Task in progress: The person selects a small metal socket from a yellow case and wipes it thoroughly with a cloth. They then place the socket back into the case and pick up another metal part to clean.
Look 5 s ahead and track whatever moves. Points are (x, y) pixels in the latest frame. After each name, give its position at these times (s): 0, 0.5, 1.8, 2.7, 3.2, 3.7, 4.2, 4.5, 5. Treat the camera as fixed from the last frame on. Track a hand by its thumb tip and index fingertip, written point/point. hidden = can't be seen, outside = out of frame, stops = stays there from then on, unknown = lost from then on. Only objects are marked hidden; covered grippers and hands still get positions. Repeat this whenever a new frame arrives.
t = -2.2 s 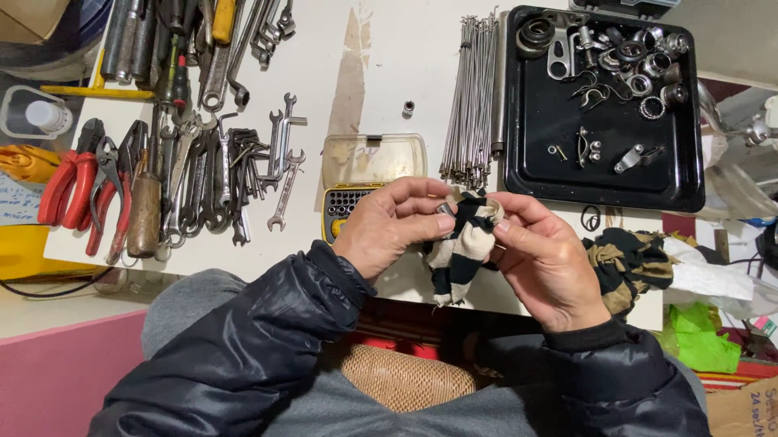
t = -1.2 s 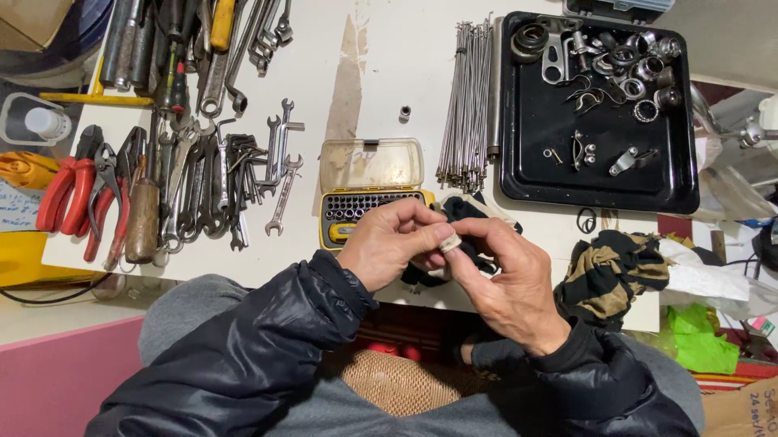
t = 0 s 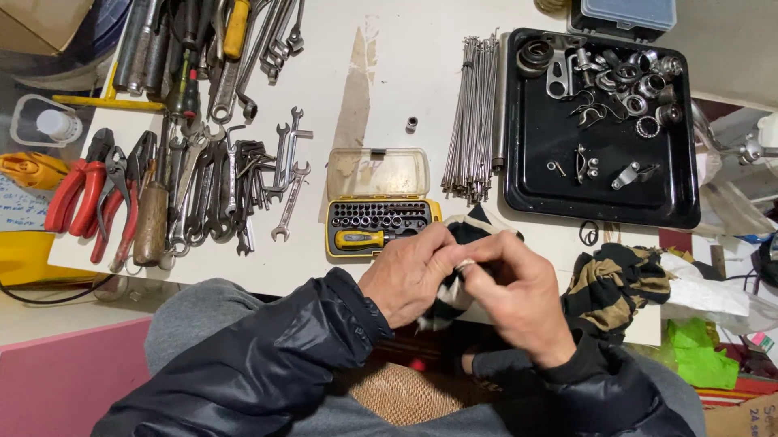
black and cream striped cloth: (462, 260) (462, 286) (458, 246) (461, 261) (460, 263) (456, 257) (463, 271) (463, 271) (457, 279)
left hand: (460, 245)/(451, 256) (470, 255)/(465, 255) (447, 240)/(448, 245) (454, 244)/(451, 243) (447, 234)/(449, 240) (449, 233)/(452, 237) (459, 254)/(461, 254) (457, 261)/(461, 254) (452, 253)/(450, 254)
right hand: (461, 267)/(467, 264) (481, 265)/(489, 262) (459, 258)/(459, 229) (468, 249)/(470, 229) (464, 248)/(465, 234) (468, 257)/(462, 244) (471, 266)/(475, 254) (472, 265)/(473, 250) (465, 275)/(465, 258)

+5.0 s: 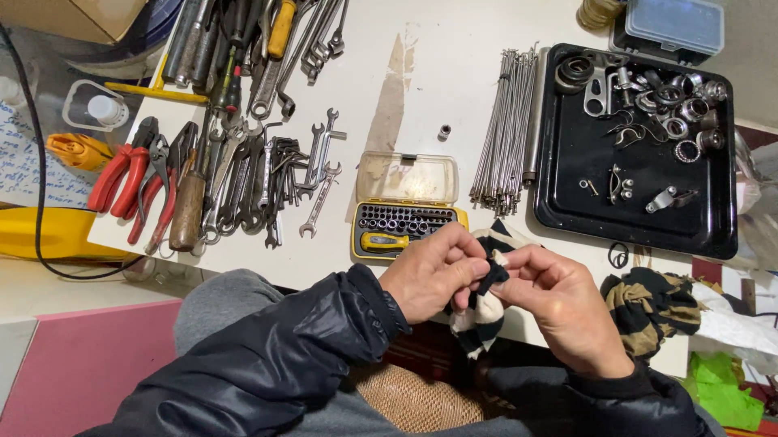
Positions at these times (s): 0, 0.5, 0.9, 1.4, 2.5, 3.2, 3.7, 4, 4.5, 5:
black and cream striped cloth: (486, 291) (494, 297) (495, 261) (490, 272) (489, 273) (501, 272) (503, 276) (496, 275) (496, 275) (498, 285)
left hand: (484, 265)/(481, 265) (489, 275)/(481, 276) (486, 262)/(467, 269) (488, 254)/(484, 249) (488, 260)/(482, 263) (488, 257)/(485, 264) (490, 267)/(484, 268) (485, 262)/(480, 263) (488, 257)/(482, 256) (486, 250)/(484, 254)
right hand: (494, 288)/(495, 271) (502, 294)/(511, 284) (498, 288)/(489, 289) (497, 271)/(492, 249) (488, 278)/(492, 250) (507, 258)/(498, 253) (512, 261)/(498, 262) (499, 268)/(491, 257) (506, 267)/(494, 252) (507, 250)/(503, 236)

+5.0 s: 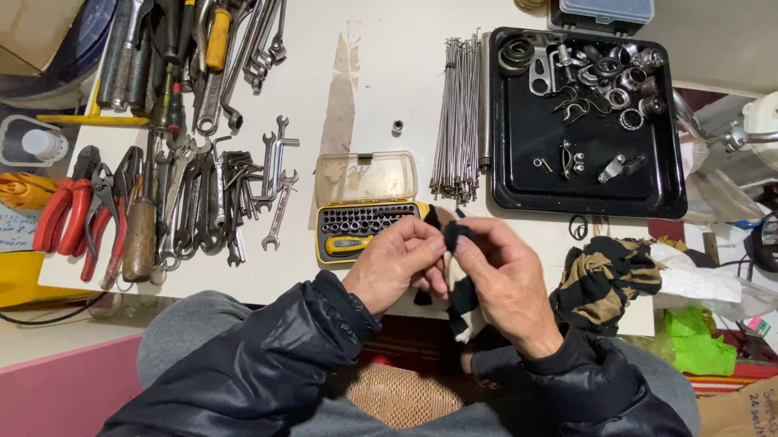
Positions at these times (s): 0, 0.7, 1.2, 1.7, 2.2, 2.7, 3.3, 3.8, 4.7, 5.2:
black and cream striped cloth: (458, 273) (448, 278) (445, 259) (448, 282) (451, 286) (442, 263) (444, 263) (449, 270) (447, 275) (443, 269)
left hand: (442, 240)/(443, 244) (447, 245)/(446, 240) (441, 250)/(441, 255) (443, 250)/(441, 254) (446, 256)/(444, 257) (441, 247)/(443, 257) (444, 256)/(449, 257) (446, 250)/(450, 246) (444, 250)/(446, 249) (439, 230)/(441, 258)
right hand: (461, 238)/(457, 225) (454, 255)/(453, 238) (450, 269)/(451, 250) (458, 264)/(465, 256) (464, 266)/(472, 262) (450, 273)/(451, 260) (455, 267)/(456, 254) (461, 253)/(457, 246) (459, 258)/(459, 251) (453, 251)/(451, 234)

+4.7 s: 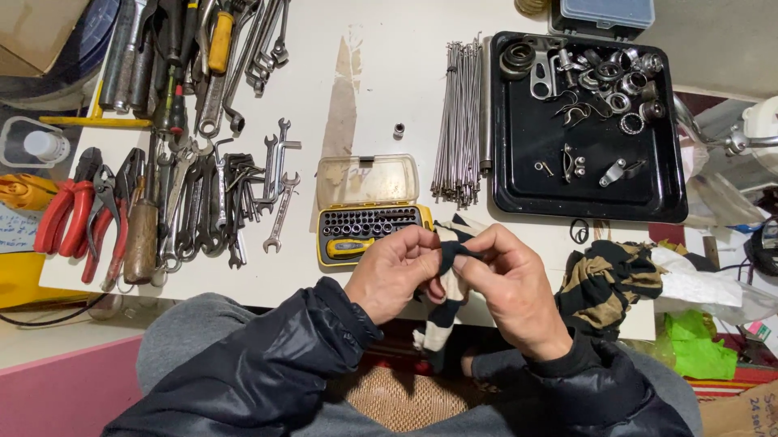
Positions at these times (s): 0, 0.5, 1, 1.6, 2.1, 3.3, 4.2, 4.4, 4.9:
black and cream striped cloth: (449, 279) (444, 273) (445, 270) (445, 270) (440, 257) (457, 272) (460, 274) (464, 268) (451, 268)
left hand: (445, 253)/(447, 253) (441, 234)/(442, 262) (441, 249)/(442, 270) (438, 241)/(444, 258) (435, 234)/(441, 242) (445, 250)/(453, 260) (446, 251)/(455, 262) (444, 234)/(455, 253) (446, 244)/(437, 273)
right hand: (460, 261)/(460, 255) (455, 255)/(452, 238) (448, 270)/(447, 252) (453, 251)/(447, 236) (454, 261)/(454, 235) (453, 264)/(439, 246) (467, 257)/(446, 242) (483, 240)/(479, 219) (449, 268)/(445, 237)

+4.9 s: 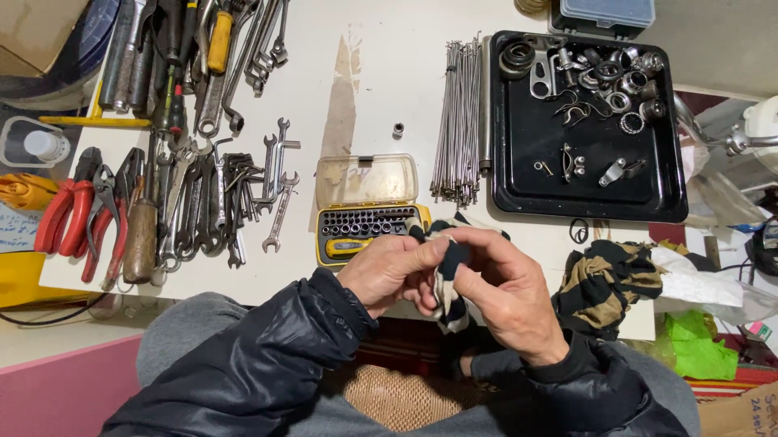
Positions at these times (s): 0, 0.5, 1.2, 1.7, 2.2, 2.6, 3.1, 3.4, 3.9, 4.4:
left hand: (445, 242)/(436, 271) (451, 243)/(449, 271) (449, 248)/(442, 279) (444, 245)/(443, 278) (445, 241)/(456, 273) (444, 237)/(448, 274) (438, 233)/(449, 265) (433, 239)/(426, 269) (433, 237)/(431, 269) (431, 240)/(440, 256)
right hand: (448, 267)/(444, 236) (451, 278)/(455, 234) (459, 257)/(460, 244) (465, 254)/(458, 236) (463, 249)/(462, 239) (457, 256)/(450, 239) (453, 260)/(451, 244) (457, 252)/(449, 238) (454, 262)/(449, 244) (444, 267)/(442, 249)

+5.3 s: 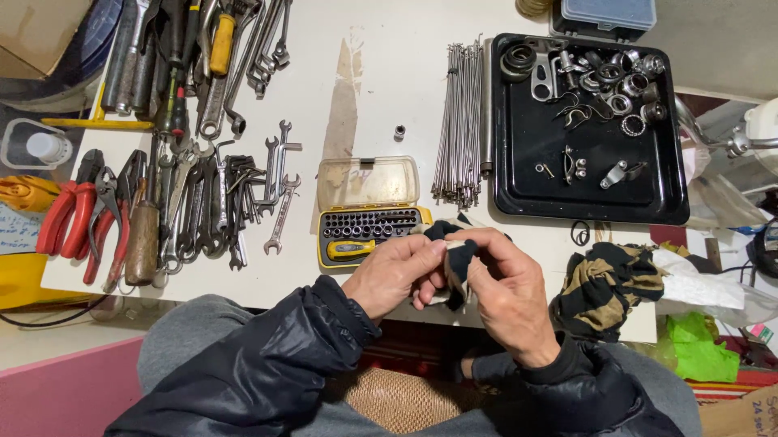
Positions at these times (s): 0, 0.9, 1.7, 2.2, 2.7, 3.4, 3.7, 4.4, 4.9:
black and cream striped cloth: (457, 260) (453, 260) (452, 261) (440, 254) (443, 266) (445, 267) (451, 268) (454, 277) (452, 271)
left hand: (444, 246)/(438, 274) (444, 248)/(437, 254) (442, 252)/(444, 237) (440, 238)/(438, 245) (440, 247)/(441, 252) (442, 247)/(449, 244) (446, 255)/(450, 241) (450, 260)/(450, 258) (445, 254)/(453, 247)
right hand: (460, 255)/(448, 243) (458, 250)/(450, 237) (463, 247)/(463, 223) (448, 260)/(451, 234) (448, 263)/(451, 242) (452, 262)/(458, 246) (458, 257)/(464, 244) (460, 252)/(457, 245) (457, 256)/(458, 262)

